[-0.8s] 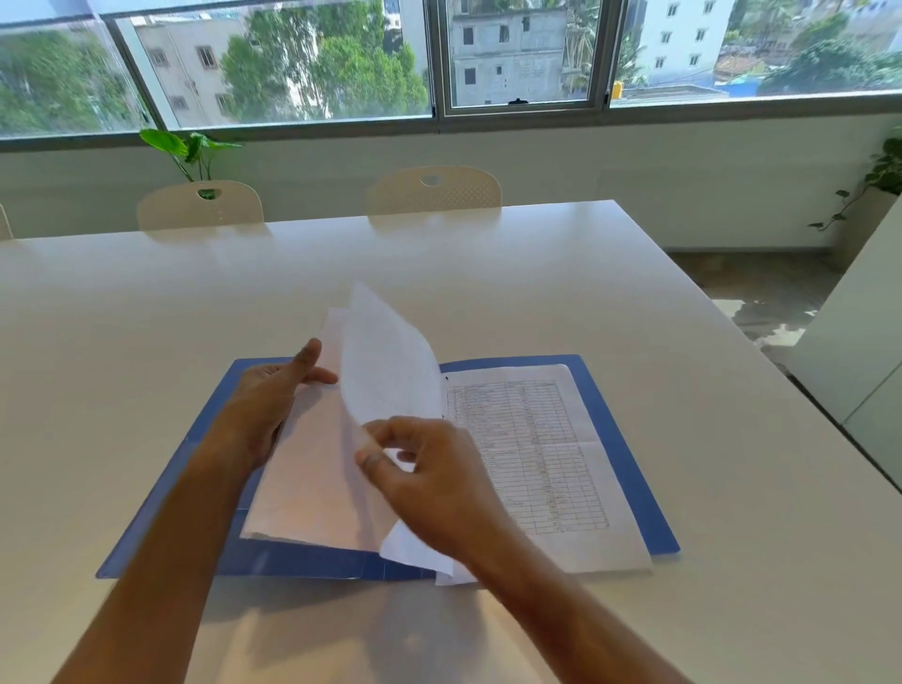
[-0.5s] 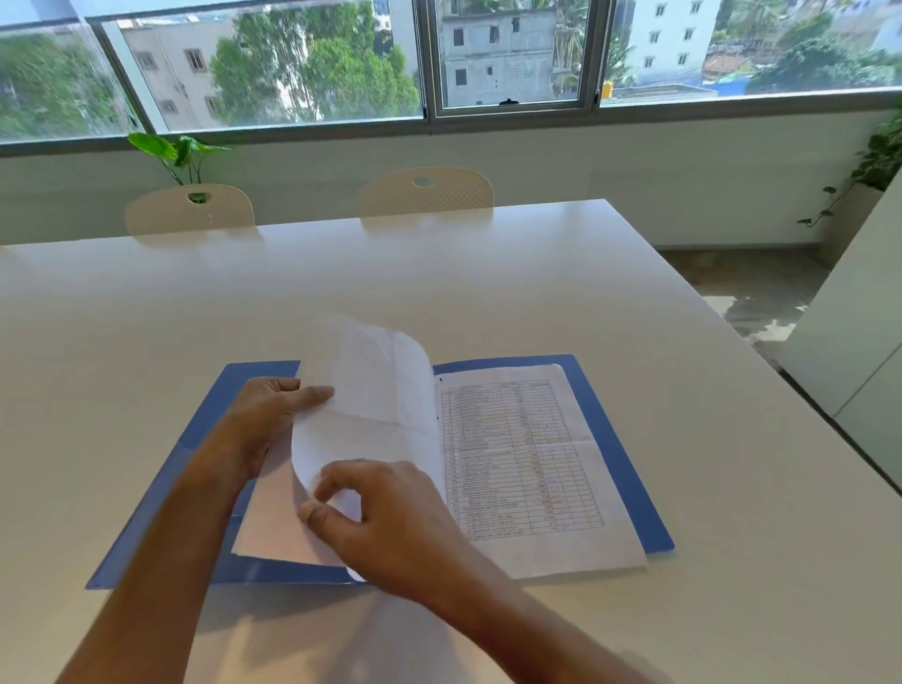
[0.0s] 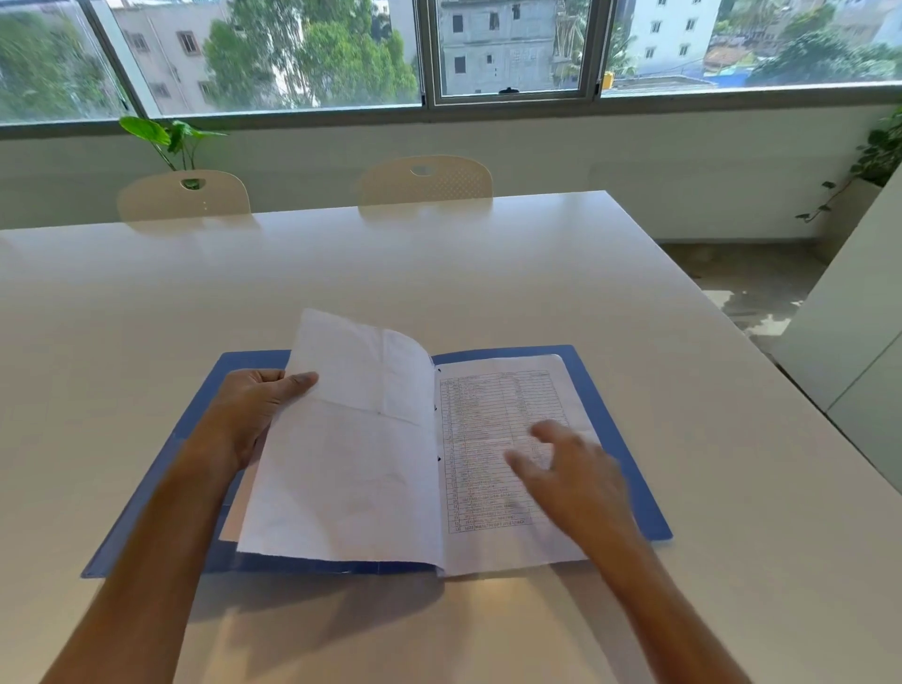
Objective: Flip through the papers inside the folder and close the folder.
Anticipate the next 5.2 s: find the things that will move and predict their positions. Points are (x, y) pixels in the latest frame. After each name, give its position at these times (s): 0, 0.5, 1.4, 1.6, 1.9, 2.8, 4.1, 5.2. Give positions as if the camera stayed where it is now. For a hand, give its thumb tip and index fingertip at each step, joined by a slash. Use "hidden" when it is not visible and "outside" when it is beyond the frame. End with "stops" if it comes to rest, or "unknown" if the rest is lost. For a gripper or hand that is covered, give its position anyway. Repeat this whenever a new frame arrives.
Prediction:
stack of printed papers: (434, 458) (436, 459) (438, 460) (439, 456) (439, 452) (519, 459) stops
left hand: (313, 375)/(314, 392) (327, 374)/(329, 389) (329, 375)/(334, 389) (331, 369)/(336, 377) (331, 346)/(326, 337) (481, 512)/(474, 454) (473, 577)/(440, 480) (165, 395)/(162, 409)
right hand: (504, 448)/(526, 423) (554, 479)/(596, 464) (571, 454)/(611, 433) (589, 449)/(591, 459) (533, 370)/(545, 397) (537, 377)/(536, 400) (568, 440)/(580, 435) (575, 588)/(584, 442)

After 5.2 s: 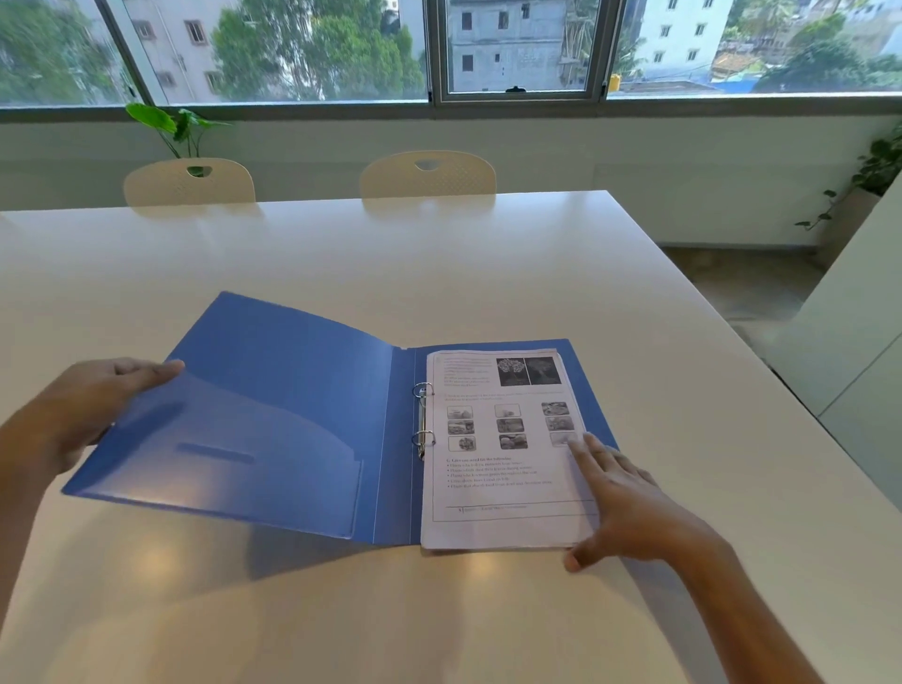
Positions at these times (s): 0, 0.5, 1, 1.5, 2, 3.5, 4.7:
blue ring binder: (395, 440) (397, 432) (448, 412) (516, 420) (513, 429) (480, 393) (391, 276)
stack of printed papers: (507, 448) (507, 448) (507, 448) (507, 448) (507, 448) (482, 485) (388, 328)
left hand: (174, 368)/(169, 383) (231, 266)/(256, 273) (453, 337)/(454, 319) (456, 407)/(412, 406) (467, 420)/(415, 405) (396, 376)/(397, 373) (324, 266)/(330, 271)
right hand: (562, 565)/(575, 428) (563, 547)/(580, 424) (612, 417)/(600, 416) (650, 371)/(625, 412) (580, 443)/(609, 426) (570, 395)/(568, 407) (458, 274)/(457, 279)

